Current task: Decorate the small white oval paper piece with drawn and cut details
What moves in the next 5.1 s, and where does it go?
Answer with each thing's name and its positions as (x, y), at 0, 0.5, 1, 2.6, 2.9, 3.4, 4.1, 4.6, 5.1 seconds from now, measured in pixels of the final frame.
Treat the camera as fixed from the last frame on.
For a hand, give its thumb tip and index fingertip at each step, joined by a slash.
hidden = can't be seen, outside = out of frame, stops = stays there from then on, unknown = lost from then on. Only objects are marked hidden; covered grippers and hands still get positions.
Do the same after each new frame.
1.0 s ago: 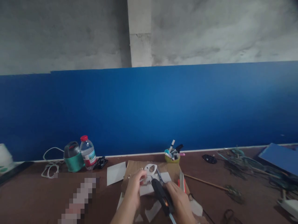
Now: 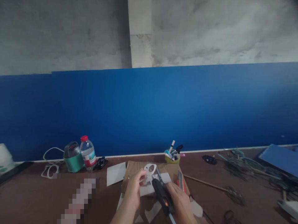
black hot glue gun: (162, 195) (162, 197) (163, 195) (194, 186) stops
right hand: (167, 198)/(165, 197) (168, 202)/(164, 195) (167, 198)/(164, 194) (206, 192)/(196, 181) (201, 187)/(194, 179) (153, 183)/(153, 183) (150, 175)/(154, 183) stops

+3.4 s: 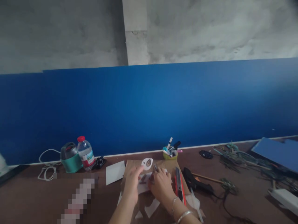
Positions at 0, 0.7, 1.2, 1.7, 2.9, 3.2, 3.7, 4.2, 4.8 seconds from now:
right hand: (152, 180)/(152, 180) (149, 172)/(153, 179) (149, 173)/(153, 180) (149, 173)/(155, 180) (151, 173)/(153, 178) stops

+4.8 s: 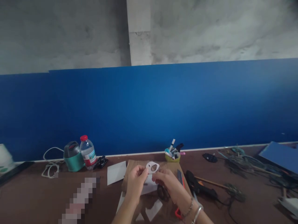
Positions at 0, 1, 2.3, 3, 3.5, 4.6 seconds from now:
white oval paper piece: (152, 167) (155, 178) stops
left hand: (149, 168)/(148, 172) (144, 168)/(145, 170) (147, 174)/(148, 174) (147, 172)/(149, 174) (148, 170)/(150, 171) (154, 177)/(155, 183)
right hand: (154, 177)/(155, 181) (158, 169)/(157, 167) (154, 172)/(152, 175) (154, 171)/(153, 175) (154, 174)/(149, 172) (182, 178)/(176, 176)

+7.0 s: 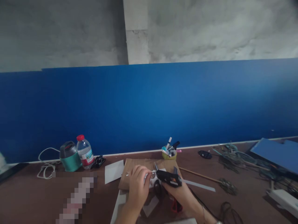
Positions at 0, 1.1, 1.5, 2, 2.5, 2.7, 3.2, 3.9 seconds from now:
white oval paper piece: (153, 179) (153, 179) (153, 179) (153, 179) (153, 179) (151, 175) (153, 160) (150, 162)
black hot glue gun: (169, 179) (168, 183) (168, 184) (191, 177) stops
tiny paper cutout: (153, 172) (153, 173) (154, 172) (149, 169) (146, 167) (145, 166) (148, 169) (148, 169)
left hand: (150, 174)/(151, 176) (150, 173)/(151, 176) (151, 173)/(151, 177) (148, 170)/(148, 173) (146, 168)/(145, 170) (145, 166)/(144, 169) (149, 170)/(147, 175) (149, 170)/(146, 175)

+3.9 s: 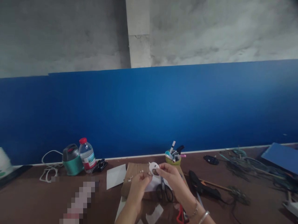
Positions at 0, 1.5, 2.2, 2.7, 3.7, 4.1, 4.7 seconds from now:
right hand: (156, 169)/(158, 172) (157, 168)/(158, 171) (156, 174)/(156, 178) (155, 173)/(157, 178) (156, 172)/(157, 177) stops

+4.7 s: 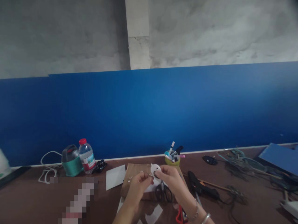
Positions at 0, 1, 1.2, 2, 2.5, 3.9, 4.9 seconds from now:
white oval paper piece: (156, 170) (155, 172) (156, 172) (156, 171) (156, 171) (153, 174) (141, 165)
black-handled scissors: (162, 185) (162, 185) (162, 185) (162, 185) (162, 185) (162, 185) (160, 175)
left hand: (153, 176)/(151, 183) (154, 176)/(152, 184) (154, 176)/(152, 184) (153, 176)/(154, 182) (151, 174)/(154, 179) (151, 174)/(150, 179) (143, 167)/(141, 166)
right hand: (155, 172)/(155, 176) (155, 175)/(155, 177) (155, 174)/(155, 177) (156, 171)/(157, 174) (156, 170)/(156, 174) (156, 171)/(155, 172) (164, 185)/(161, 180)

